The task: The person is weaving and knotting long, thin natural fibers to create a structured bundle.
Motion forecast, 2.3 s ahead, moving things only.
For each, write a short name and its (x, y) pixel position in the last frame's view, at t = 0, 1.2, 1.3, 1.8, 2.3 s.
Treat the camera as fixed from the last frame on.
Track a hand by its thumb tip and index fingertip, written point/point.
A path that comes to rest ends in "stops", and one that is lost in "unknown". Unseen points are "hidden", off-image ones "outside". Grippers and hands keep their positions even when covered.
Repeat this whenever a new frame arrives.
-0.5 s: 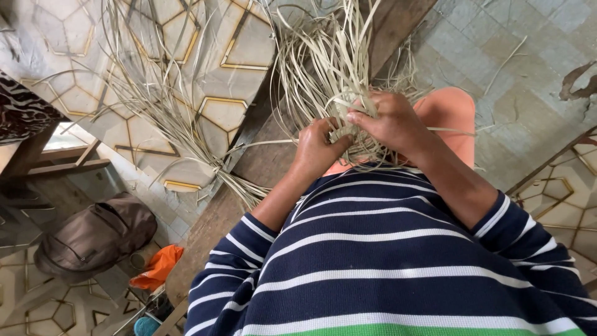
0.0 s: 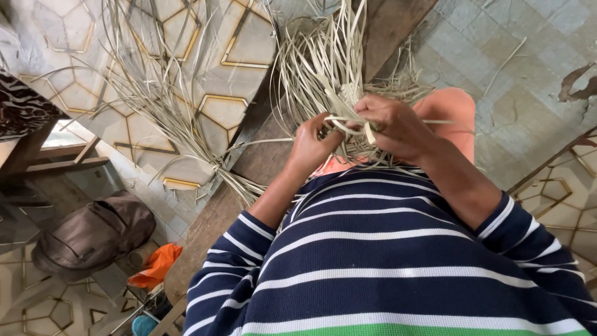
left hand: (346, 139)/(342, 134) (338, 118)/(335, 128) (339, 121)/(336, 129) (351, 129)/(347, 124) (349, 137)/(346, 131)
right hand: (356, 129)/(357, 128) (357, 112)/(366, 110) (365, 105)/(374, 108) (347, 112)/(358, 111) (348, 114)/(361, 112)

